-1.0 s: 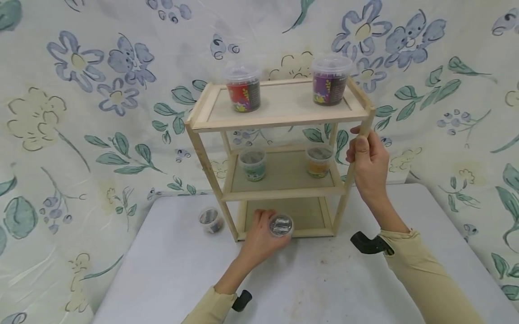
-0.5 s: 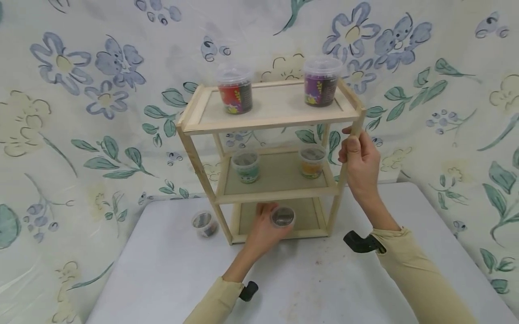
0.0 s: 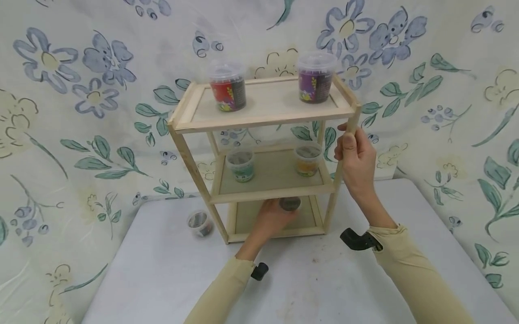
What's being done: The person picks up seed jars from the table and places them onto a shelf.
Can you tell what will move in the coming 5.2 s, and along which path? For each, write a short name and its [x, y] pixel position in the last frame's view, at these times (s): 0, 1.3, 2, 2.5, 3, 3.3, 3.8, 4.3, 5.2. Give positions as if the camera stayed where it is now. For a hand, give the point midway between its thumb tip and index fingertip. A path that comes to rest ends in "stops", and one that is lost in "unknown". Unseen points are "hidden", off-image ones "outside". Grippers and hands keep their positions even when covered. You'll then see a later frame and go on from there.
small seed jar with red label: [289, 204] [305, 202] [305, 204] stops
left hand: [278, 198] [292, 193] [289, 198] [277, 207] [267, 216] [256, 221] [237, 228] [208, 237] [179, 223]

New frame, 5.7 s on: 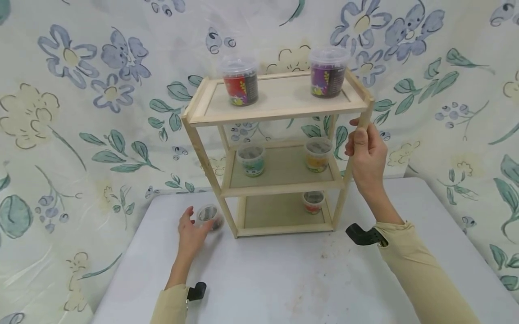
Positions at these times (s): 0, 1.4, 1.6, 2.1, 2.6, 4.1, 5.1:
small clear jar of dark seeds: [209, 218] [207, 217] [204, 219] [204, 223] [217, 235] [257, 203] [259, 204]
left hand: [192, 212] [197, 212] [195, 213] [195, 218] [211, 230] [250, 195] [249, 198]

